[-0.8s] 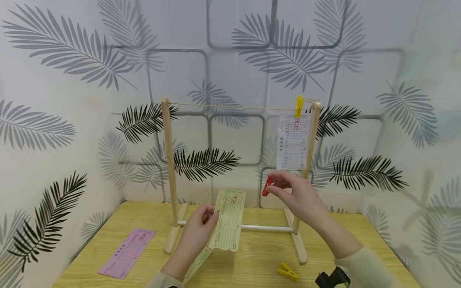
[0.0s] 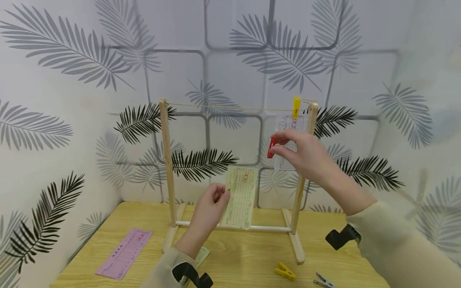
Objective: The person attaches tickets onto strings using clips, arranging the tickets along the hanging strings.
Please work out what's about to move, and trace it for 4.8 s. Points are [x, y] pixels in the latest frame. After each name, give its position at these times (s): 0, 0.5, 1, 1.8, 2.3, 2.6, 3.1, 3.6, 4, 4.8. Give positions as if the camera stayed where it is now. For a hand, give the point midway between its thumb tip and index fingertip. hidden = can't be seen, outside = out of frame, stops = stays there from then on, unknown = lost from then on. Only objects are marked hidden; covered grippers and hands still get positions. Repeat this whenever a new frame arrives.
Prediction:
pale yellow paper ticket: [239, 198] [244, 179] [247, 167] [250, 158] [252, 154] [254, 152] [254, 150] stops
red clip: [272, 147] [270, 125] [267, 109] [263, 99] [263, 101] [263, 102] [263, 106] [262, 111] stops
left hand: [231, 189] [234, 173] [237, 161] [239, 153] [242, 150] [243, 149] [243, 147] [245, 146] stops
right hand: [269, 145] [267, 124] [265, 109] [262, 99] [261, 102] [261, 100] [260, 103] [260, 106] stops

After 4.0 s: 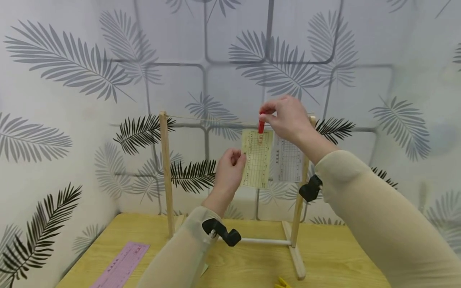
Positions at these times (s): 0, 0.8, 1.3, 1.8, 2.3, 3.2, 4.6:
left hand: [246, 155] [245, 155] [245, 156] [244, 154] [243, 153] [237, 158] [215, 192]
right hand: [260, 118] [256, 119] [255, 121] [256, 120] [261, 120] [258, 130] [266, 188]

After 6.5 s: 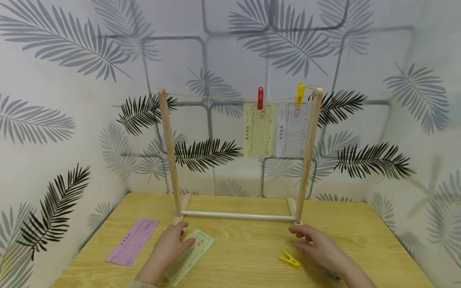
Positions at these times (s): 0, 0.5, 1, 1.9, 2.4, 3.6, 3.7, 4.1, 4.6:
left hand: [196, 224] [195, 232] [194, 237] [195, 237] [193, 230] [193, 233] [193, 233] stops
right hand: [287, 230] [288, 238] [286, 243] [284, 245] [285, 247] [282, 246] [282, 247] [285, 247] [282, 243]

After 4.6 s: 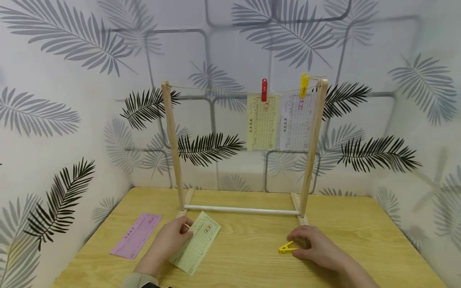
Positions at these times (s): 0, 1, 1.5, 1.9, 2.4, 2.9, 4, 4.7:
pale yellow paper ticket: [195, 243] [202, 232] [205, 224] [210, 217] [214, 207] [218, 195] [214, 167] [219, 155]
yellow clip: [287, 248] [285, 239] [284, 227] [278, 209] [271, 180] [262, 156] [247, 115] [239, 96]
left hand: [198, 223] [202, 213] [202, 207] [207, 202] [209, 194] [212, 184] [210, 159] [213, 147]
right hand: [285, 237] [287, 232] [283, 216] [276, 199] [270, 173] [261, 150] [247, 110] [238, 92]

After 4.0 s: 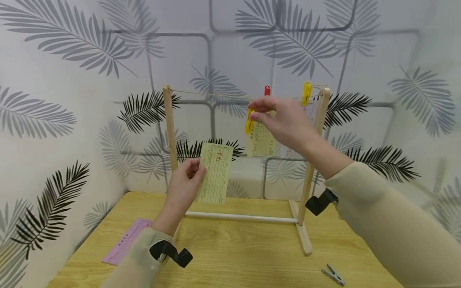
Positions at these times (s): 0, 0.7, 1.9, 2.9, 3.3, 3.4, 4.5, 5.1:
pale yellow paper ticket: [214, 173] [219, 161] [226, 143] [230, 136] stops
yellow clip: [249, 121] [241, 101] [239, 88] [233, 93] [233, 96] [233, 96] stops
left hand: [209, 164] [213, 153] [219, 136] [223, 128] stops
right hand: [250, 116] [240, 98] [238, 84] [230, 90] [230, 91] [231, 92] stops

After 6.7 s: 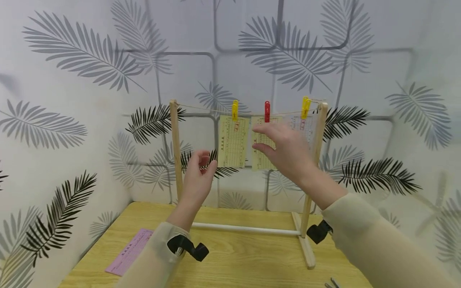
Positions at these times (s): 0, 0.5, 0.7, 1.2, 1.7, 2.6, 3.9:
left hand: [216, 156] [213, 167] [213, 172] [209, 183] [199, 192] [175, 203] [156, 219]
right hand: [252, 139] [258, 160] [262, 168] [275, 186] [288, 203] [307, 231] [320, 248]

